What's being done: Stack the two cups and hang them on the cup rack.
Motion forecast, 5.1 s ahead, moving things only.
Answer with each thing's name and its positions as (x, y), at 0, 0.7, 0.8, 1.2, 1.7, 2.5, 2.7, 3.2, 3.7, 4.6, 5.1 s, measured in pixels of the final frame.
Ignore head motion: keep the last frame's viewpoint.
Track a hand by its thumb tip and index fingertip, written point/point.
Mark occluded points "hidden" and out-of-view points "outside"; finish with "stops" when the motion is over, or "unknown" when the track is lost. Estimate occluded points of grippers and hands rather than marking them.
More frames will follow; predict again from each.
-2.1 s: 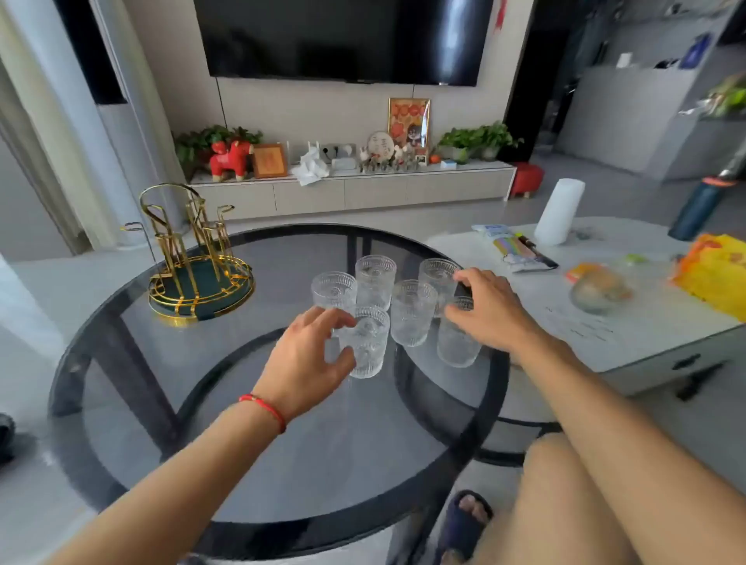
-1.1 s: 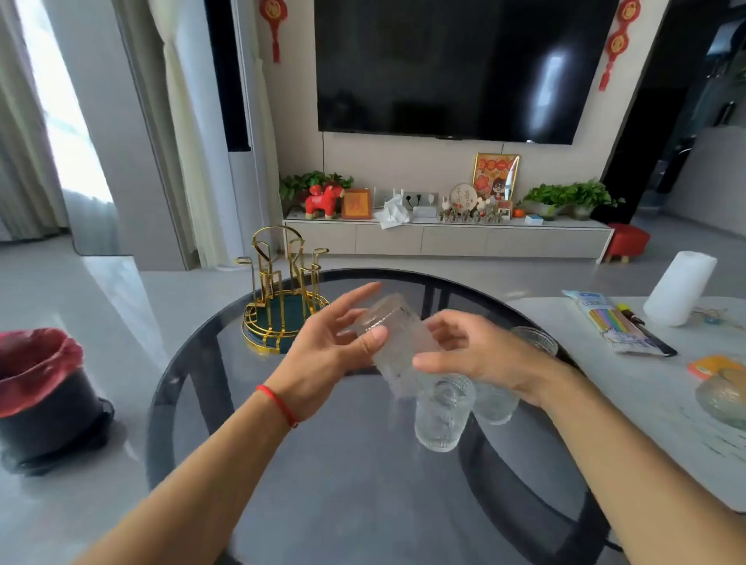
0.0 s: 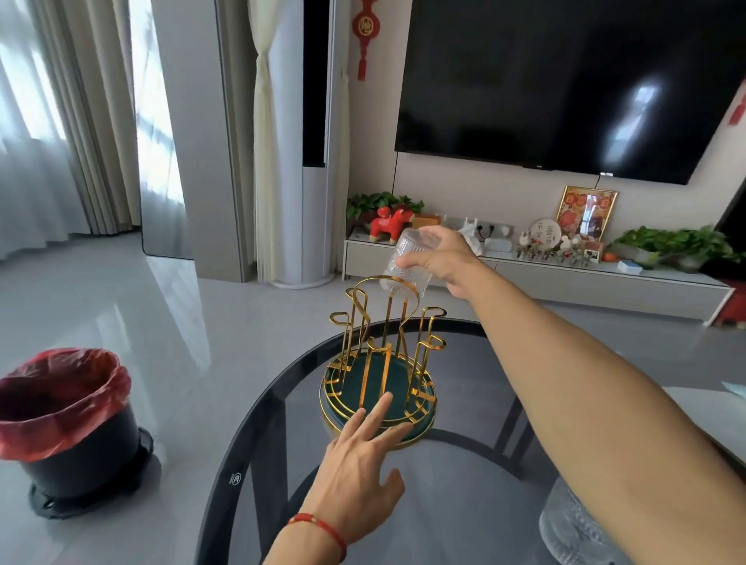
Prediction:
clear ribbed glass cup: (408, 266) (393, 313) stops
clear ribbed glass cup: outside outside outside outside outside (515, 517) (437, 452) (413, 252) (347, 247) (352, 322) (359, 317)
left hand: (399, 469)/(413, 416) (387, 462)/(403, 389) (387, 461)/(404, 391) (395, 473)/(414, 398) outside/(546, 545) (524, 528)/(485, 477) (486, 479)/(427, 407) (410, 456)/(394, 450) (382, 449)/(387, 428) (363, 444)/(379, 418) (378, 474)/(394, 435)
right hand: (395, 267)/(417, 232) (397, 325)/(389, 286) (398, 329)/(389, 286) (478, 332)/(459, 305) outside outside/(534, 461) (431, 522)/(416, 402) (394, 233)/(422, 217) (328, 237)/(370, 213) (345, 306)/(364, 283) (502, 360)/(495, 321)

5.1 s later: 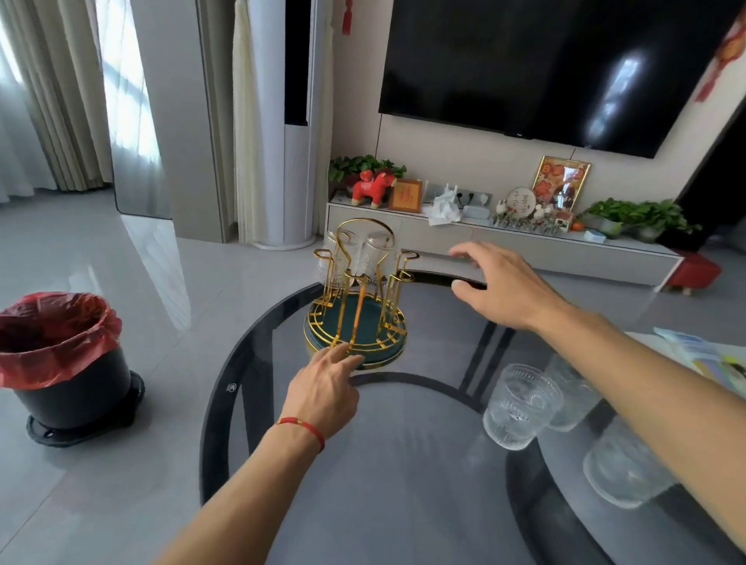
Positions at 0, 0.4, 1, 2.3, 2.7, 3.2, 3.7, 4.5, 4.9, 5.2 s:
clear ribbed glass cup: (521, 407) (508, 405) (434, 364) (402, 262) (399, 279) (400, 274) stops
clear ribbed glass cup: (627, 464) (627, 464) (627, 464) hidden hidden hidden (640, 464) (531, 453) (432, 399) (394, 304)
left hand: (349, 378)/(363, 350) (417, 413)/(429, 374) (457, 380)/(422, 324) (374, 380)/(377, 345) (374, 380)/(375, 344) (378, 383)/(382, 350) (468, 453)/(481, 405) (522, 452)/(489, 409) (469, 399)/(417, 325) (329, 339)/(337, 323)
right hand: (451, 280)/(448, 250) (525, 429)/(490, 365) (432, 399)/(421, 302) (383, 258)/(406, 227) (385, 249)/(391, 236) (420, 271)/(408, 251) (657, 413)/(649, 393) (555, 458)/(535, 430) (413, 424)/(433, 340) (370, 305)/(393, 256)

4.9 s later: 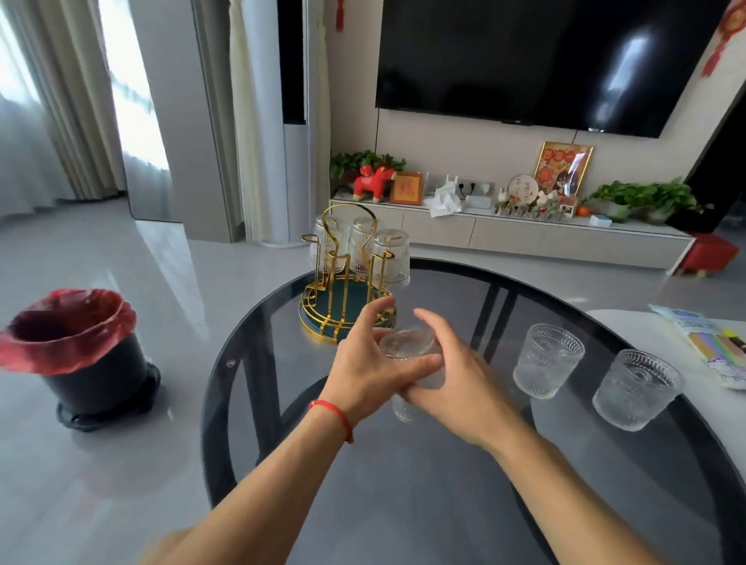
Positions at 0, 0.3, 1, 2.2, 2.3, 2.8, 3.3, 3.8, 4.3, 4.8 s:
clear ribbed glass cup: (409, 363) (376, 280) (315, 240) (311, 260) stops
clear ribbed glass cup: (547, 361) (547, 361) (547, 361) (547, 361) (547, 361) (538, 367) (428, 383) (409, 250) (375, 241) (374, 276)
left hand: (442, 361)/(398, 299) (321, 316)/(329, 302) (334, 367)/(350, 327) (363, 370)/(375, 334) (384, 369)/(397, 330) (429, 405)/(439, 363) (426, 357)/(393, 329) (365, 369)/(372, 335) stops
right hand: (393, 386)/(413, 311) (352, 279)/(376, 236) (295, 228)/(327, 202) (430, 301)/(426, 301) (494, 329)/(485, 325) (518, 363)/(554, 324) (431, 416)/(441, 379) (387, 255)/(431, 220) (357, 242)/(396, 206) (358, 282)/(392, 238)

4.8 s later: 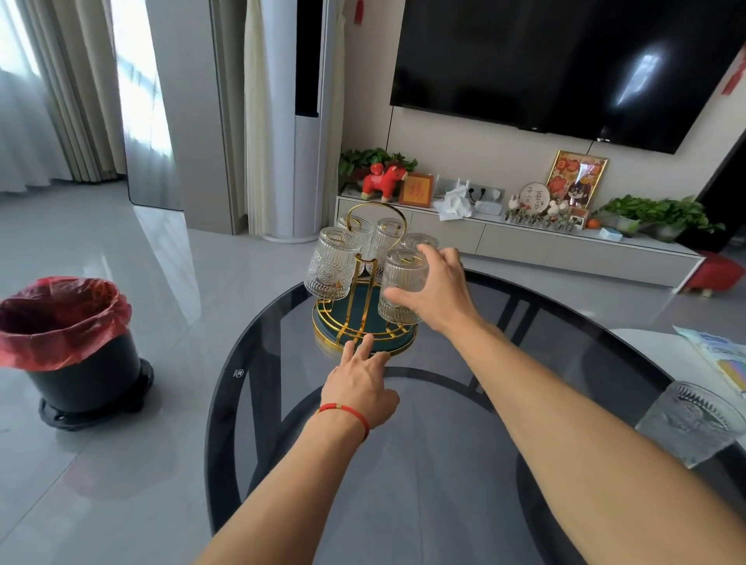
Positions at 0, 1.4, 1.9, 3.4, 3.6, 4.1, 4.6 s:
clear ribbed glass cup: (688, 424) (613, 443) (481, 430) (366, 263) (360, 279) (365, 288) (365, 288)
left hand: (392, 388)/(390, 348) (509, 448)/(505, 411) (465, 387)/(458, 345) (338, 379)/(356, 339) (338, 378)/(356, 343) (368, 247)/(367, 233) (366, 249)/(364, 242)
right hand: (384, 291)/(422, 244) (583, 443)/(608, 385) (472, 459)/(485, 385) (349, 267)/(378, 224) (346, 283)/(368, 234) (398, 250)/(407, 238) (409, 241)/(416, 230)

